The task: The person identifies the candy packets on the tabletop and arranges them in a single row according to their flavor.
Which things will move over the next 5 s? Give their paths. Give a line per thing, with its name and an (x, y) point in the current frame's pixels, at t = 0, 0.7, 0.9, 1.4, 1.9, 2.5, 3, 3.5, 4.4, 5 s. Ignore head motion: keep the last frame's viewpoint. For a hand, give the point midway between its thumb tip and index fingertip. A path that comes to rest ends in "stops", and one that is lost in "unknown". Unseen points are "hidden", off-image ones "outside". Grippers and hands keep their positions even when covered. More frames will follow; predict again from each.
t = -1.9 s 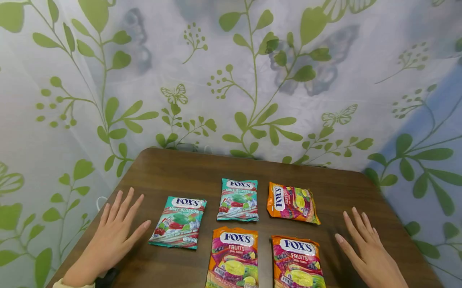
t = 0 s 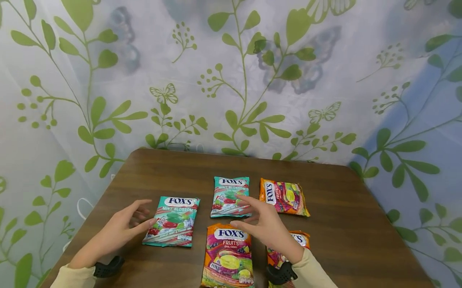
teal Fox's mint candy packet: (173, 222) (173, 222) (173, 222) (172, 221) (173, 221) (173, 221) (173, 220) (169, 217) (157, 195) (152, 184)
left hand: (156, 211) (158, 210) (160, 211) (164, 214) (166, 216) (166, 215) (166, 215) (164, 213) (150, 192) (145, 180)
right hand: (236, 209) (202, 212) (198, 213) (194, 217) (190, 218) (189, 218) (189, 218) (186, 216) (173, 193) (167, 183)

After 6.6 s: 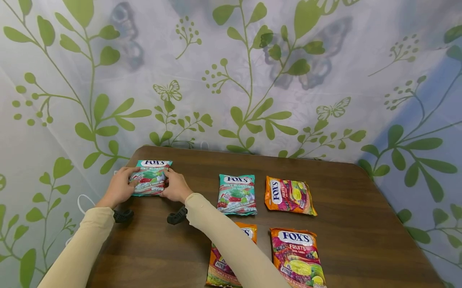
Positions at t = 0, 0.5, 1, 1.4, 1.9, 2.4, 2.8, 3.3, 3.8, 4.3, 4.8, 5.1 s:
left hand: (141, 175) (141, 177) (151, 175) (171, 177) (195, 186) (214, 191) (217, 190) (221, 191) (226, 195) stops
right hand: (162, 181) (164, 184) (174, 180) (190, 182) (221, 189) (247, 189) (253, 192) stops

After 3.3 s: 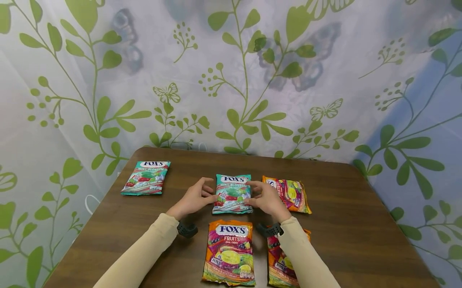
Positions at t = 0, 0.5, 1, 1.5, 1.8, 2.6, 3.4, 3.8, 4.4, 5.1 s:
teal Fox's mint candy packet: (233, 194) (233, 193) (233, 193) (233, 194) (233, 193) (228, 192) (215, 183) (208, 180) (199, 176) (192, 175)
left hand: (218, 190) (223, 194) (226, 195) (226, 195) (226, 194) (220, 192) (206, 183) (200, 180) (191, 175) (185, 174)
right hand: (249, 192) (247, 192) (247, 193) (248, 193) (247, 193) (242, 191) (228, 182) (221, 179) (212, 175) (206, 175)

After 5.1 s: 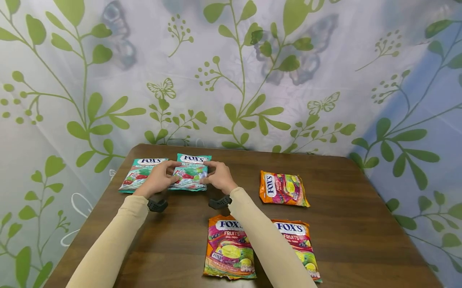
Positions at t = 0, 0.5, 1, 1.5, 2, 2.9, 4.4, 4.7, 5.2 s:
left hand: (183, 171) (181, 172) (181, 173) (181, 174) (181, 174) (190, 173) (260, 187) (265, 187) (270, 188)
right hand: (204, 172) (203, 173) (203, 174) (203, 175) (203, 176) (205, 175) (303, 183) (307, 188) (306, 190)

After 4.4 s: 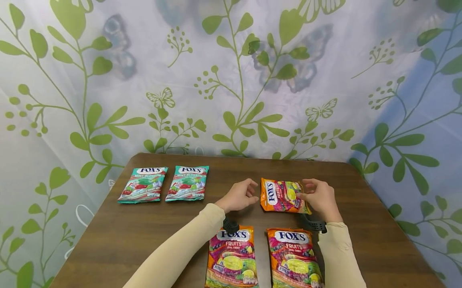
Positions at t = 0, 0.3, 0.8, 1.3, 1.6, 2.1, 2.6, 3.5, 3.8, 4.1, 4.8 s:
orange Fox's fruit candy packet: (284, 196) (284, 196) (286, 197) (285, 197) (286, 197) (286, 197) (283, 195) (255, 186) (248, 181) (242, 175) (235, 176)
left hand: (261, 193) (266, 194) (270, 194) (273, 195) (275, 195) (276, 194) (274, 191) (251, 176) (244, 170) (240, 163) (236, 163)
right hand: (304, 189) (308, 194) (306, 196) (303, 198) (303, 197) (303, 198) (300, 197) (272, 192) (263, 187) (254, 185) (237, 188)

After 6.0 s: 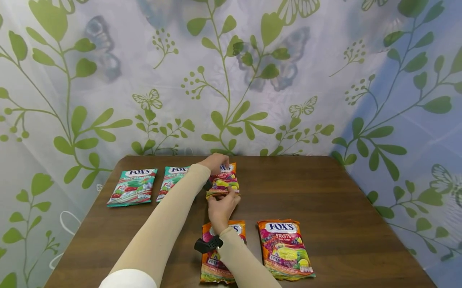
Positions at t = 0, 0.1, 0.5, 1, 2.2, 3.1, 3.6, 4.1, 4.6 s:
left hand: (225, 170) (225, 170) (225, 172) (226, 172) (219, 186) (208, 224) (209, 233) (211, 237) (215, 244)
right hand: (222, 192) (222, 192) (220, 194) (220, 195) (244, 215) (245, 236) (244, 243) stops

